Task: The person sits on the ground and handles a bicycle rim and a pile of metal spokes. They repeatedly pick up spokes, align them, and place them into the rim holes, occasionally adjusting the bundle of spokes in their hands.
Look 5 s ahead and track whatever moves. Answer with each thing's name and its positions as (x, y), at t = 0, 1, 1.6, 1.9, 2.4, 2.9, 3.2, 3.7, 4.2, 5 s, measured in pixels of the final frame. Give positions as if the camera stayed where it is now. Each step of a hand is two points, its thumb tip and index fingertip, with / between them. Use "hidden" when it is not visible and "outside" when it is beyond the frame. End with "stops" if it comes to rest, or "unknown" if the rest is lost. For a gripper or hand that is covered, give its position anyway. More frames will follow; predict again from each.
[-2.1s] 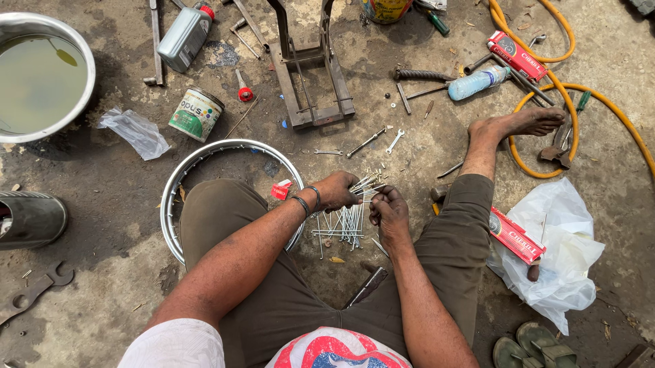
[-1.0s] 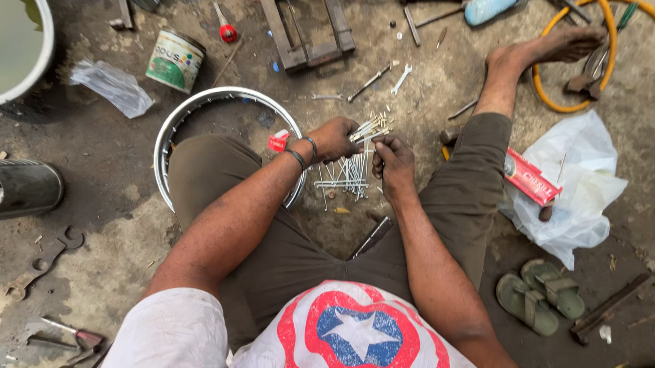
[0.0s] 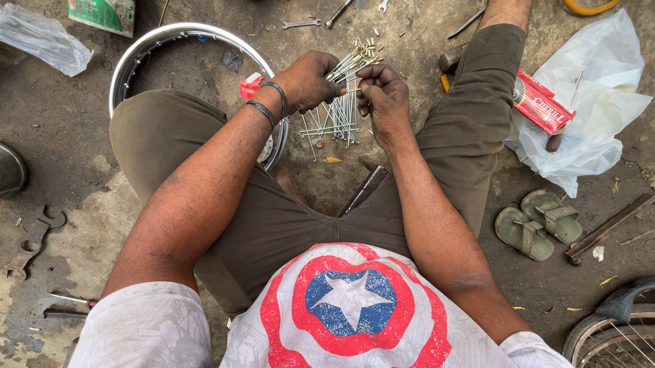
bundle of metal spokes: (342, 70) (339, 71) (331, 69) (317, 66) (317, 75) (310, 57) (315, 66) (323, 66) (333, 68) (340, 119)
left hand: (345, 88)/(340, 87) (342, 90)/(336, 89) (334, 85)/(331, 86) (324, 82)/(314, 82) (322, 82)/(313, 88) (320, 64)/(315, 67) (323, 78)/(318, 80) (334, 89)/(331, 87) (342, 89)/(340, 85) (347, 121)/(342, 114)
right hand: (364, 81)/(360, 75) (362, 84)/(358, 78) (431, 10)/(426, 9) (381, 63)/(378, 56) (373, 51)/(378, 46) (343, 85)/(337, 79) (358, 24)/(341, 22) (354, 61)/(348, 59) (356, 76)/(357, 69) (348, 101)/(344, 83)

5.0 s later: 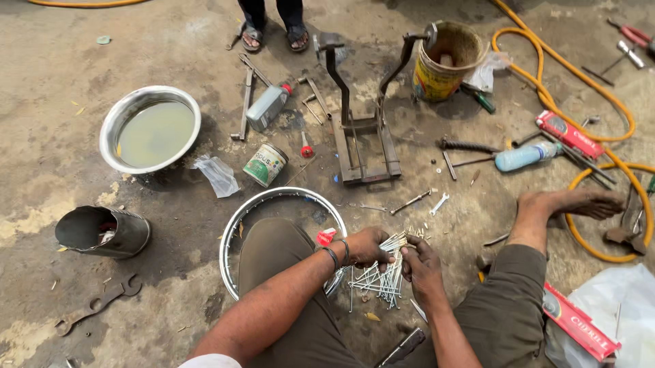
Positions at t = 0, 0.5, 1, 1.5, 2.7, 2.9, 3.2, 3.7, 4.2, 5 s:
bundle of metal spokes: (390, 245) (385, 218) (391, 214) (382, 207) (387, 207) (393, 207) (385, 206) (385, 206) stops
left hand: (396, 248)/(393, 242) (391, 232)/(385, 229) (393, 226)/(388, 225) (393, 225)/(388, 220) (394, 225)/(386, 220) (399, 224)/(393, 219) (395, 223)/(387, 220) stops
right hand: (399, 232)/(397, 219) (404, 226)/(402, 212) (400, 222)/(400, 222) (402, 222)/(403, 216) (404, 221)/(402, 217) (406, 220)/(404, 216) (402, 221)/(400, 218) stops

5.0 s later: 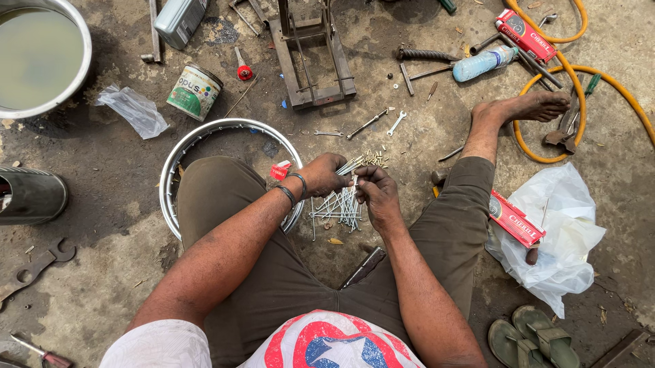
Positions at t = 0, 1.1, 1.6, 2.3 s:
right hand: (361, 180)/(357, 175) (368, 172)/(367, 172) (367, 175)/(367, 175) (368, 176)/(370, 182)

